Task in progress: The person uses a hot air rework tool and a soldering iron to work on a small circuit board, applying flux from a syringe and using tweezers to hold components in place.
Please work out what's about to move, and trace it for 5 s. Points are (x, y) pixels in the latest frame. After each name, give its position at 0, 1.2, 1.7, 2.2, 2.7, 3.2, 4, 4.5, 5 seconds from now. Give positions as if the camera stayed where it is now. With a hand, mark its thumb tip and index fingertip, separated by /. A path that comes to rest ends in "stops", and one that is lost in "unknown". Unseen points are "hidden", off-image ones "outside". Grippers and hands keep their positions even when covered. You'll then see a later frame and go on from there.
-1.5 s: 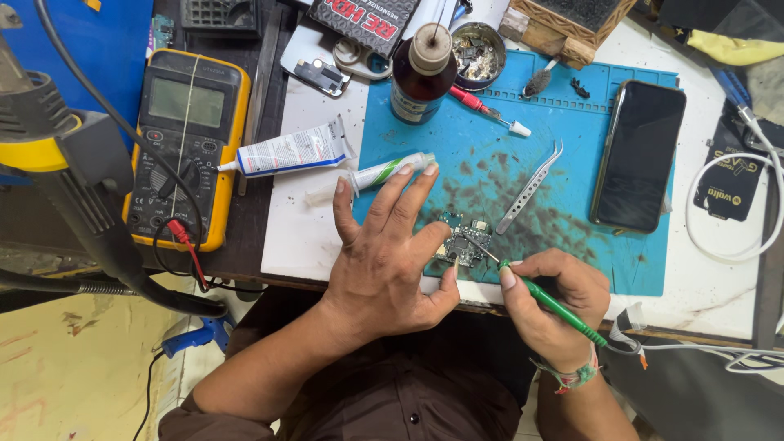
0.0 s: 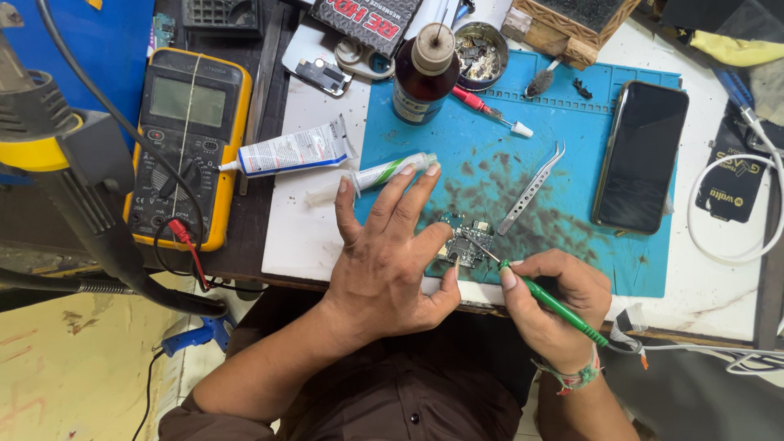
green soldering iron: (549, 301) (549, 300) (549, 300) (549, 301) (549, 300) (552, 302) (572, 288) (554, 308) (547, 304)
left hand: (452, 274)/(441, 238) (452, 272)/(441, 239) (452, 273)/(442, 239) (452, 272)/(442, 239) (451, 272)/(442, 239) (452, 273)/(441, 239) (449, 278)/(445, 221) (453, 279)/(440, 238) (455, 279)/(444, 238)
right hand: (507, 270)/(517, 269) (508, 269)/(518, 267) (507, 270)/(517, 268) (508, 271)/(518, 268) (508, 270)/(518, 267) (512, 270)/(520, 267) (541, 257)/(553, 254) (514, 274)/(527, 274) (509, 272)/(521, 272)

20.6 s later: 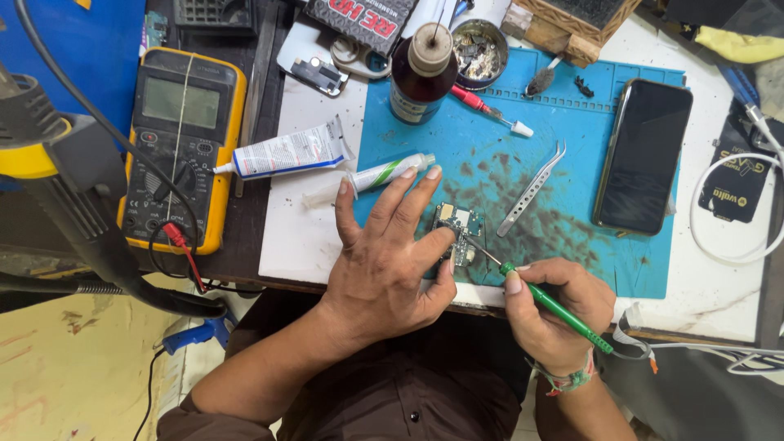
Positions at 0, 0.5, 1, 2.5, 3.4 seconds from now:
green soldering iron: (550, 304) (551, 305) (552, 306) (549, 308) (580, 292)
left hand: (450, 267)/(444, 242) (450, 267)/(443, 242) (449, 266)/(444, 243) (449, 264)/(446, 241) (459, 284)/(447, 206)
right hand: (514, 272)/(526, 272) (515, 274)/(526, 273) (515, 273)/(527, 273) (514, 275)/(526, 275) (559, 268)/(569, 256)

